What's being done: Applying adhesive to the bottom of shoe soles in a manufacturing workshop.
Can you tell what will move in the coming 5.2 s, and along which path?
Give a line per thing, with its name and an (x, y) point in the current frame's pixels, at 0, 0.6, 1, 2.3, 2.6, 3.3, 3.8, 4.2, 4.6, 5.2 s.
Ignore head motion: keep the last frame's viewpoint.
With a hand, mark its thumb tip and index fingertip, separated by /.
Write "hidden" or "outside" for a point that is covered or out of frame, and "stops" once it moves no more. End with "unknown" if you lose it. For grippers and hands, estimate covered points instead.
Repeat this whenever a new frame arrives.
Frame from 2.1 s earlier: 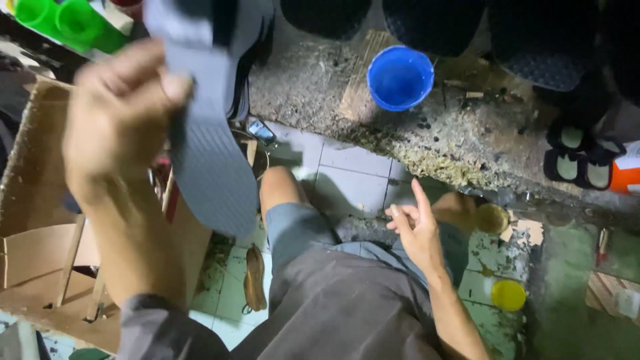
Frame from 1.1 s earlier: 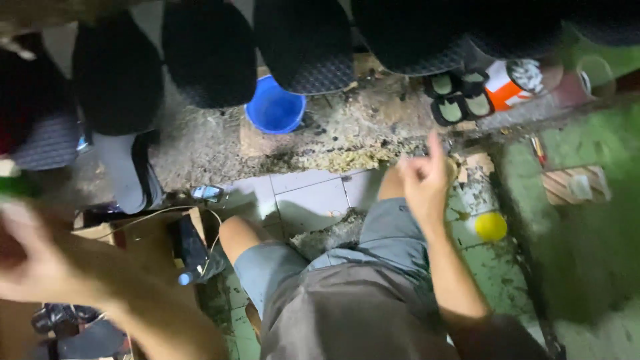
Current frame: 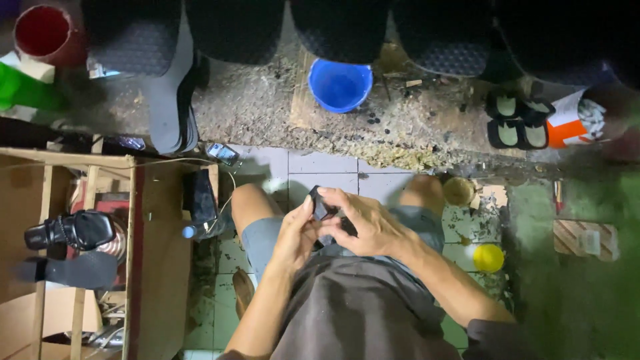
black heel block with pale green inside: (320, 205) (297, 215) (295, 195) (322, 207) (322, 215) (320, 197) (326, 207) (329, 204) (371, 196) (397, 191)
black rubber shoe sole: (166, 105) (166, 105) (166, 105) (166, 105) (166, 105) (166, 105) (166, 105) (166, 105) (166, 105) (287, 203)
left hand: (310, 199)/(328, 202) (303, 229)/(301, 213) (317, 207)/(279, 187) (326, 228)/(315, 190) (325, 241)/(327, 205) (299, 184)/(325, 205) (310, 187)/(327, 213) (318, 183)/(333, 194) (184, 157)/(167, 115) (260, 208)/(257, 199)
right hand: (331, 225)/(332, 186) (358, 76)/(343, 94) (373, 129)/(343, 146) (339, 252)/(304, 204) (347, 245)/(306, 214) (357, 232)/(323, 198) (329, 249)/(314, 206) (324, 229)/(348, 169) (364, 216)/(391, 158) (399, 211)/(423, 162)

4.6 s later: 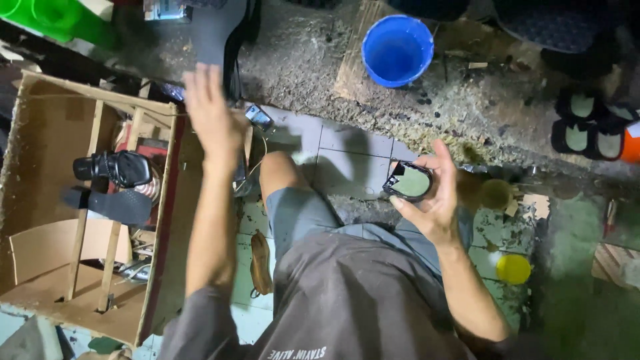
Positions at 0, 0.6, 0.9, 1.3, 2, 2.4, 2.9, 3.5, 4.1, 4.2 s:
black heel block with pale green inside: (409, 181) (438, 181) (435, 183) (400, 188) (395, 188) (392, 187) (390, 186) (381, 166) (359, 171) (355, 172)
black rubber shoe sole: (215, 35) (322, 173) (410, 212) (420, 211) (411, 208) (407, 206) (406, 206) (394, 208) (369, 208) (365, 208)
left hand: (224, 113)/(214, 67) (292, 175)/(290, 165) (389, 170)/(399, 175) (403, 204)/(398, 172) (398, 195)/(394, 175) (401, 195)/(395, 183) (399, 194)/(393, 186) (368, 149)/(383, 159) (365, 196)/(361, 168) (361, 188)/(355, 168)
right hand: (397, 201)/(440, 144) (436, 202)/(473, 154) (425, 201)/(480, 169) (400, 202)/(441, 186) (392, 201)/(428, 180) (392, 203)/(424, 185) (391, 204)/(423, 185) (400, 204)/(421, 174) (380, 206)/(401, 174) (378, 205)/(398, 173)

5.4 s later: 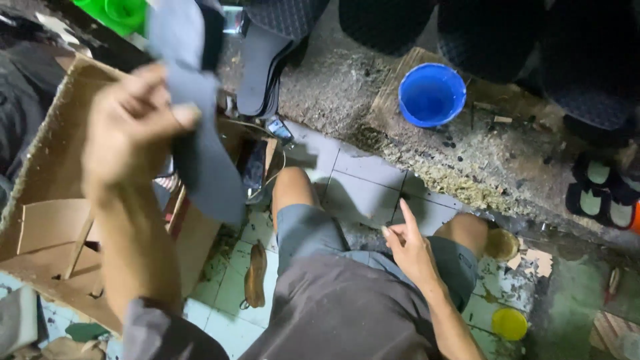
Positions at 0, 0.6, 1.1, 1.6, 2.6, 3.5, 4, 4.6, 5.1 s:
black heel block with pale green inside: hidden hidden hidden hidden (346, 219) (359, 191) (366, 195) (366, 212) (362, 204)
right hand: (386, 232)/(403, 199) (418, 249)/(434, 228) (460, 228)/(493, 209) (581, 134)/(591, 103) (433, 107)/(427, 84) (359, 212)/(363, 180) (361, 222)/(365, 180) (373, 244)/(354, 200) (417, 287)/(366, 253)

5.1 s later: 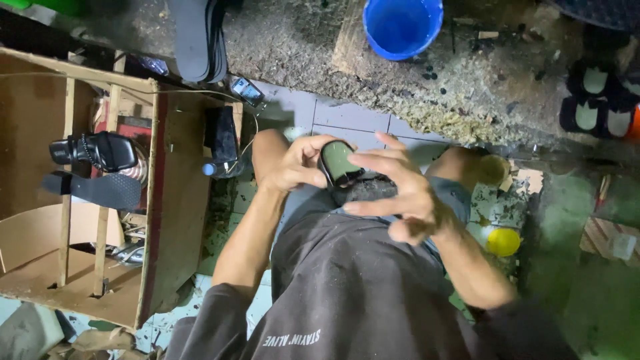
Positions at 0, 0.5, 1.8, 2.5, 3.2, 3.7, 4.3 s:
black heel block with pale green inside: (341, 163) (345, 165) (395, 172) (442, 180) (404, 168) (401, 169) (393, 167)
black rubber shoe sole: (193, 30) (193, 30) (191, 14) (405, 198) (423, 196) (417, 194) (407, 191)
left hand: (330, 182)/(348, 144) (332, 145)/(348, 171) (216, 95)/(212, 68) (394, 153)/(399, 150) (406, 184)/(398, 149) (403, 180)/(397, 155) (402, 177)/(396, 164)
right hand: (409, 247)/(351, 218) (340, 194)/(327, 149) (388, 196)/(419, 136) (456, 203)/(479, 154) (408, 182)/(449, 166) (403, 182)/(439, 166) (391, 182)/(426, 167)

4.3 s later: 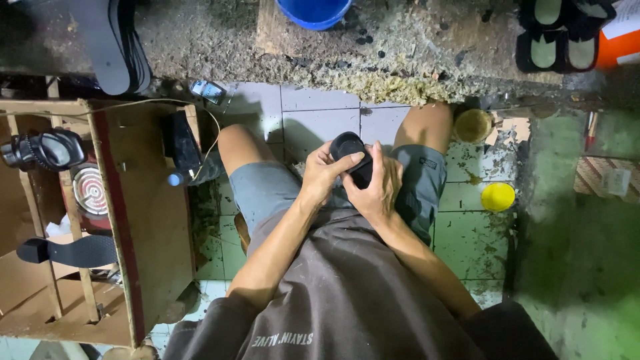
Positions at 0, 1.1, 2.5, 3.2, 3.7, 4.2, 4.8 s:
black heel block with pale green inside: (347, 149) (342, 147) (362, 136) (356, 143) (355, 143) (355, 137) (375, 125)
black rubber shoe sole: (360, 173) (354, 174) (374, 169) (368, 173) (367, 173) (365, 167) (390, 160)
left hand: (359, 157)/(353, 144) (351, 152)/(345, 146) (339, 119)/(359, 123) (366, 159)/(358, 143) (365, 160)/(356, 143) (322, 119)/(349, 130) (334, 111)/(369, 116)
right hand: (348, 165)/(377, 144) (336, 182)/(375, 146) (361, 166)/(403, 134) (361, 159)/(387, 138) (357, 163)/(385, 140) (347, 181)/(391, 143) (365, 171)/(422, 128)

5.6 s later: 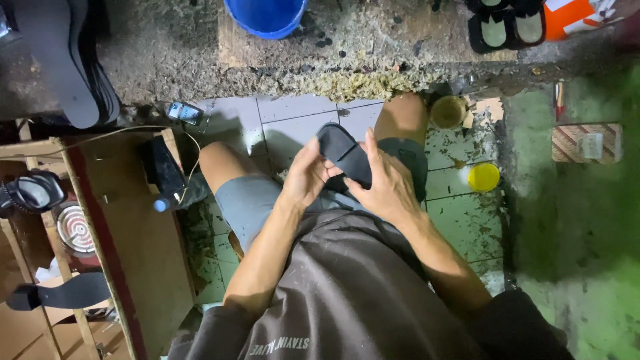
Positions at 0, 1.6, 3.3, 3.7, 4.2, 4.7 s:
black heel block with pale green inside: outside outside outside outside (330, 119) (278, 180)
left hand: (315, 142)/(332, 139) (343, 153)/(335, 143) (312, 184)/(314, 172) (310, 176)/(315, 189) (330, 173)/(301, 148) (289, 203)/(274, 177)
right hand: (347, 177)/(367, 131) (327, 173)/(356, 139) outside (476, 13)/outside (320, 138)/(355, 50) (257, 48)/(243, 21)

